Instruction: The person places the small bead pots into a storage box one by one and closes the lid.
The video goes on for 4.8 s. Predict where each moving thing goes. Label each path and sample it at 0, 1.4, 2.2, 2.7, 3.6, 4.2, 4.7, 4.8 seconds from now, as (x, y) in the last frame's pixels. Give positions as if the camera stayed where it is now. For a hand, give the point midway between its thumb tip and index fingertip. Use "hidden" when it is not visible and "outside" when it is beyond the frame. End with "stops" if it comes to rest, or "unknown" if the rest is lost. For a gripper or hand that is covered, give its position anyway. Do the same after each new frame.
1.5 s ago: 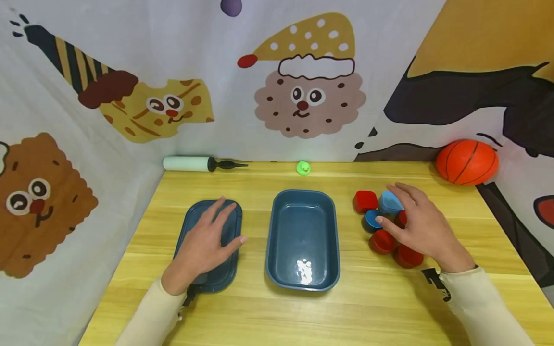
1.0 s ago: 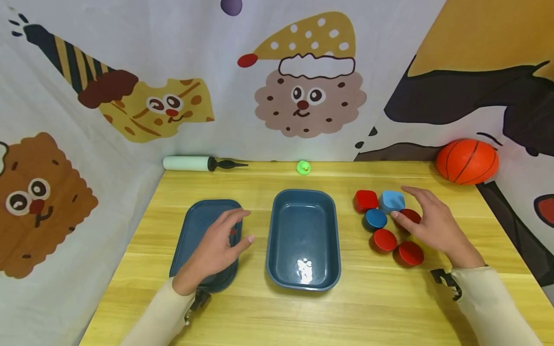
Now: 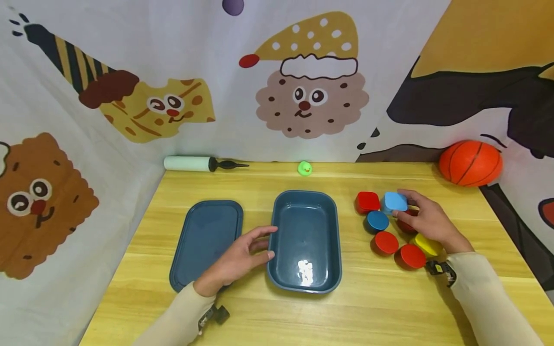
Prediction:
light blue square bead pot: (394, 203) (366, 202) (309, 236) (290, 265) (289, 271) stops
right hand: (398, 202) (367, 203) (308, 239) (287, 269) (290, 266) (327, 236) (365, 219) (373, 218)

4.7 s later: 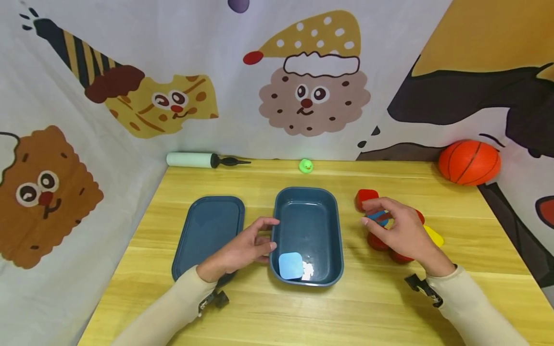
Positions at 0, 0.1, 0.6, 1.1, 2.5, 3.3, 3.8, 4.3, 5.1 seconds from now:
yellow square bead pot: (434, 236) (434, 236) (429, 238) (427, 240) (416, 222) (352, 221) (326, 237) (314, 253) (311, 262)
right hand: (365, 215) (373, 214) (411, 221) (425, 236) (418, 221) (352, 219) (322, 236) (310, 256) (307, 260)

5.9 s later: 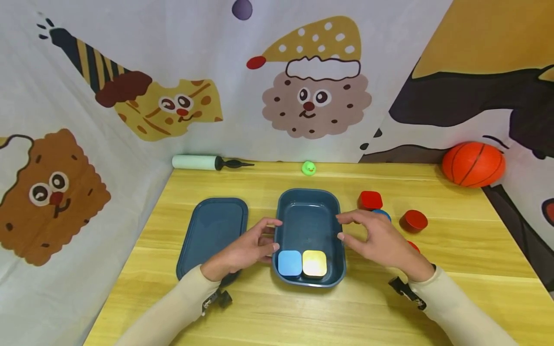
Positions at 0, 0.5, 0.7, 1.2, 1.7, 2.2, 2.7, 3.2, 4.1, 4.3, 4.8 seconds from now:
red round bead pot: (414, 221) (414, 221) (414, 221) (414, 221) (415, 220) (415, 217) (406, 205) (384, 199) (325, 208) (314, 211) (293, 227)
right hand: (341, 230) (379, 210) (393, 205) (411, 207) (416, 215) (415, 216) (406, 202) (383, 198) (323, 210) (311, 214) (289, 228)

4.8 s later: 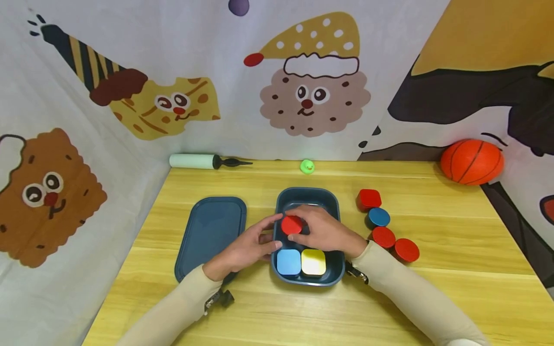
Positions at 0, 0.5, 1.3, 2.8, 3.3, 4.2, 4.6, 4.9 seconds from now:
red round bead pot: (406, 251) (406, 251) (406, 251) (406, 251) (405, 250) (413, 241) (414, 228) (398, 216)
right hand: (288, 227) (285, 236) (292, 227) (394, 218) (407, 242) (413, 241) (415, 227) (399, 215)

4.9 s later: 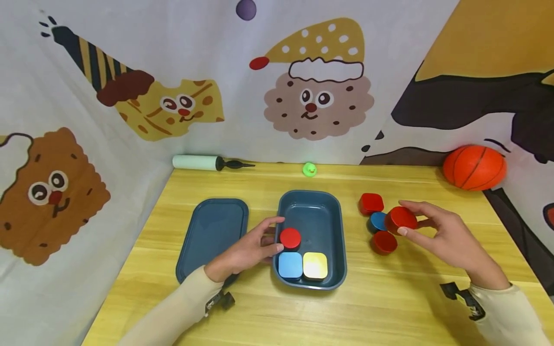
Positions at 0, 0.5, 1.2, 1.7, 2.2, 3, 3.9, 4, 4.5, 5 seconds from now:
red round bead pot: (401, 220) (360, 211) (317, 227) (312, 234) (312, 242) stops
right hand: (401, 219) (360, 211) (316, 229) (310, 236) (309, 243) (320, 231) (365, 203) stops

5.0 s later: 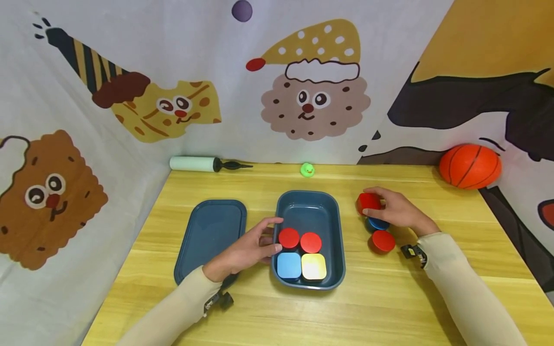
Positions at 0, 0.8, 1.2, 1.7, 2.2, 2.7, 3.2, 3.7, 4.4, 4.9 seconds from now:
red square bead pot: (369, 203) (367, 197) (354, 200) (334, 202) (313, 204) (299, 210) (293, 217) stops
right hand: (366, 201) (364, 194) (350, 198) (330, 201) (308, 206) (296, 210) (290, 218) (290, 218) (326, 207) (358, 207)

